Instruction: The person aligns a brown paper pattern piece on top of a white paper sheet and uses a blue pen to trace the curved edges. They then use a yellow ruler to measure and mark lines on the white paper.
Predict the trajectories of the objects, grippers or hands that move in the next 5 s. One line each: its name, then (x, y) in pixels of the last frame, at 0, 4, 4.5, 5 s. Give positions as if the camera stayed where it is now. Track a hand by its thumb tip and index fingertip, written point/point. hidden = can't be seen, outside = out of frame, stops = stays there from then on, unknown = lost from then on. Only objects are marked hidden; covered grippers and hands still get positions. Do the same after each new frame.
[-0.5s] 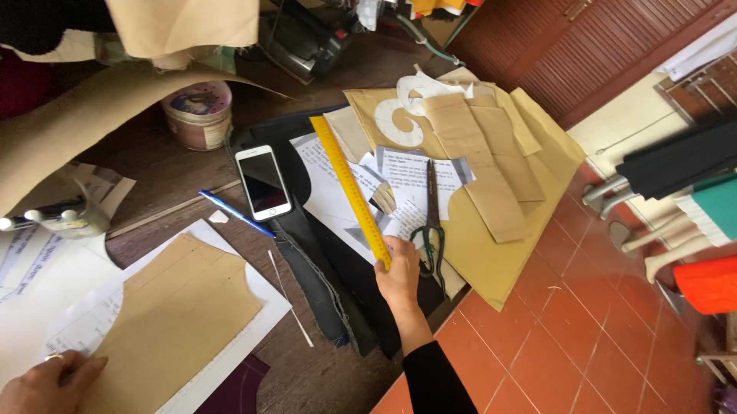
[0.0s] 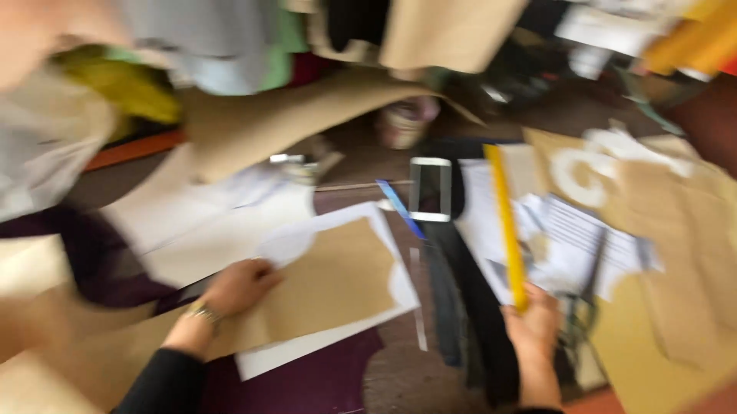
yellow ruler: (507, 228) (531, 219) (527, 198) (526, 198)
printed paper cutout with curved edge: (489, 224) (486, 218) (493, 210) (504, 205)
small printed paper offcut: (558, 270) (558, 270) (558, 270) (580, 275)
right hand: (508, 306)/(520, 285) (513, 320)/(524, 288) (505, 290)/(512, 259) (532, 277)/(533, 265)

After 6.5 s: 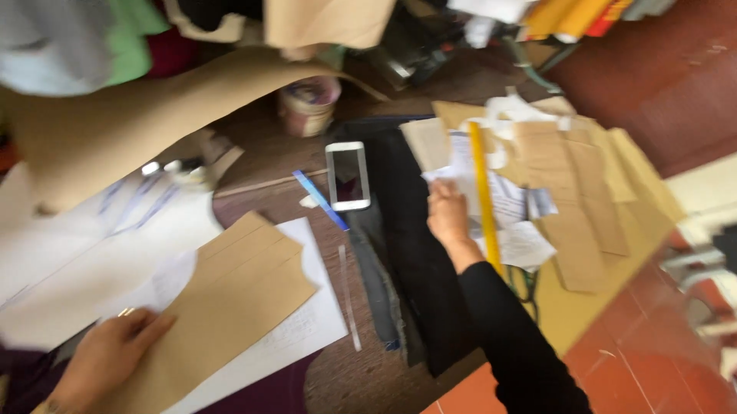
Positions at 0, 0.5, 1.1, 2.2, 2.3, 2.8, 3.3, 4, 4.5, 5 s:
brown paper pattern piece: (219, 305) (205, 322) (204, 316) (196, 333) (203, 330) (208, 326) (209, 319) (207, 323) stops
small curved white paper scrap: (439, 175) (431, 180) (422, 161) (255, 195) stops
left hand: (169, 319)/(162, 342) (167, 323)/(157, 349) (168, 318)/(163, 336) (166, 323)/(157, 335) (170, 323)/(159, 334) (176, 317)/(165, 323) (178, 314)/(173, 307) (179, 313)/(165, 322) stops
right hand: (435, 205)/(428, 186) (382, 209)/(377, 196) (422, 179)/(423, 166) (323, 278)/(315, 271) (328, 287)/(320, 280) (325, 263)/(315, 249) (303, 277)/(295, 248) stops

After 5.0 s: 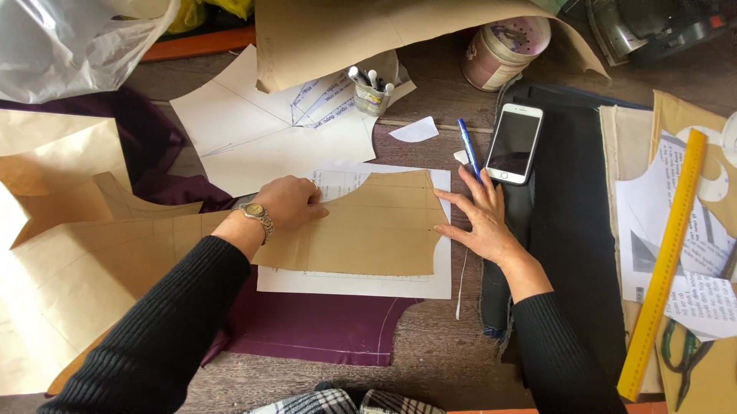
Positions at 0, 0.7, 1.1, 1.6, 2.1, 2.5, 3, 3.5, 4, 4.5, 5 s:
brown paper pattern piece: (340, 230) (342, 231) (342, 230) (343, 231) (344, 236) (342, 241) (343, 246) (344, 242) (350, 207) (346, 195) (339, 205)
white printed paper sheet: (357, 230) (357, 230) (357, 230) (357, 230) (357, 230) (357, 230) (353, 240) (359, 233) (355, 195) (353, 186) (353, 180)
left hand: (324, 211)/(312, 211) (325, 210)/(312, 211) (327, 212)/(314, 214) (323, 217)/(314, 209) (325, 226)/(314, 216) (325, 230)/(315, 219) (326, 232)/(318, 220) (328, 228)/(319, 219) (326, 195)/(318, 186) (329, 182)/(315, 180) (318, 186)/(305, 189)
right hand: (434, 230)/(435, 194) (434, 231)/(435, 195) (435, 232)/(436, 195) (434, 232)/(437, 196) (467, 234)/(465, 215) (464, 267)/(462, 257) (452, 185)/(458, 168) (445, 171)/(449, 163) (441, 135)/(446, 127) (461, 206)/(460, 202) (443, 239)/(437, 233)

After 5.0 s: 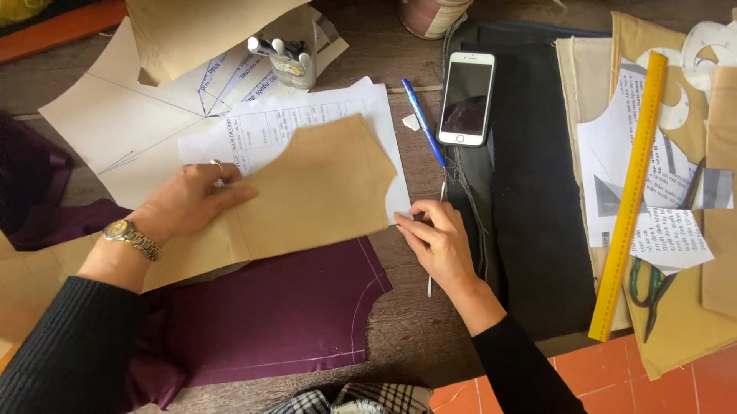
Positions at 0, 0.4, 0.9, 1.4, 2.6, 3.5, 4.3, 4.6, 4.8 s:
brown paper pattern piece: (282, 205) (278, 195) (274, 177) (271, 178) (280, 191) stops
left hand: (251, 189)/(239, 193) (249, 184)/(237, 187) (248, 172)/(234, 177) (243, 172)/(228, 178) (252, 180)/(240, 175) (254, 183)/(244, 176) stops
right hand: (402, 224)/(395, 219) (397, 215)/(394, 203) (385, 229)/(380, 226) (379, 231)/(373, 228) (394, 217)/(383, 207) (378, 206)/(387, 178) stops

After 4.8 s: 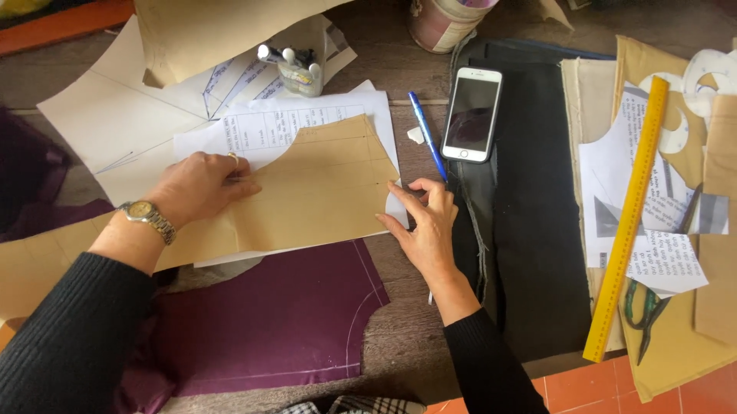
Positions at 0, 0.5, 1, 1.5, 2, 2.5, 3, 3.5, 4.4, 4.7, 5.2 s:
brown paper pattern piece: (282, 199) (284, 201) (285, 203) (285, 203) (292, 186) (297, 179) (295, 180) (292, 179) (296, 187) stops
white printed paper sheet: (290, 178) (290, 178) (290, 178) (292, 187) (297, 170) (301, 163) (300, 161) stops
small glass jar of pens: (297, 74) (297, 74) (297, 74) (297, 74) (297, 74) (297, 74) (297, 74) (297, 74) (297, 74) (307, 60) (385, 42)
left hand: (257, 189)/(245, 180) (257, 189)/(245, 182) (259, 191)/(248, 182) (254, 189)/(246, 181) (264, 173)/(255, 163) (269, 169)/(257, 158) (267, 169)/(256, 158) (266, 172)/(257, 164) (268, 173)/(260, 163) (269, 174)/(259, 167) (269, 173)/(263, 162)
right hand: (378, 218)/(389, 189) (379, 218)/(389, 188) (399, 155)/(405, 140) (372, 108)/(378, 91) (373, 87)/(377, 79) (395, 78)/(400, 63) (419, 179)/(411, 169) (388, 191)/(390, 172) (363, 139)/(382, 121) (290, 70)/(324, 12) (347, 43)/outside

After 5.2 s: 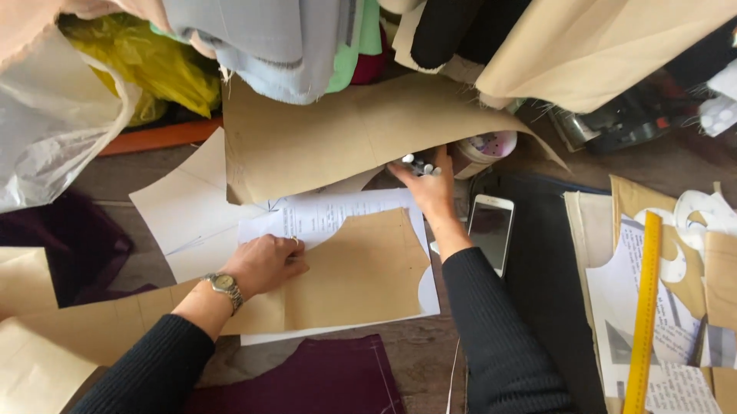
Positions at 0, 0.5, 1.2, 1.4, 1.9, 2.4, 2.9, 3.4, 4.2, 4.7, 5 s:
right hand: (388, 169)/(423, 139) (439, 275)/(442, 273) (433, 299)/(440, 300) (434, 299)/(441, 300) (432, 307)/(438, 309) (435, 303)/(443, 292) (426, 307)/(428, 284) (405, 316)/(421, 290) stops

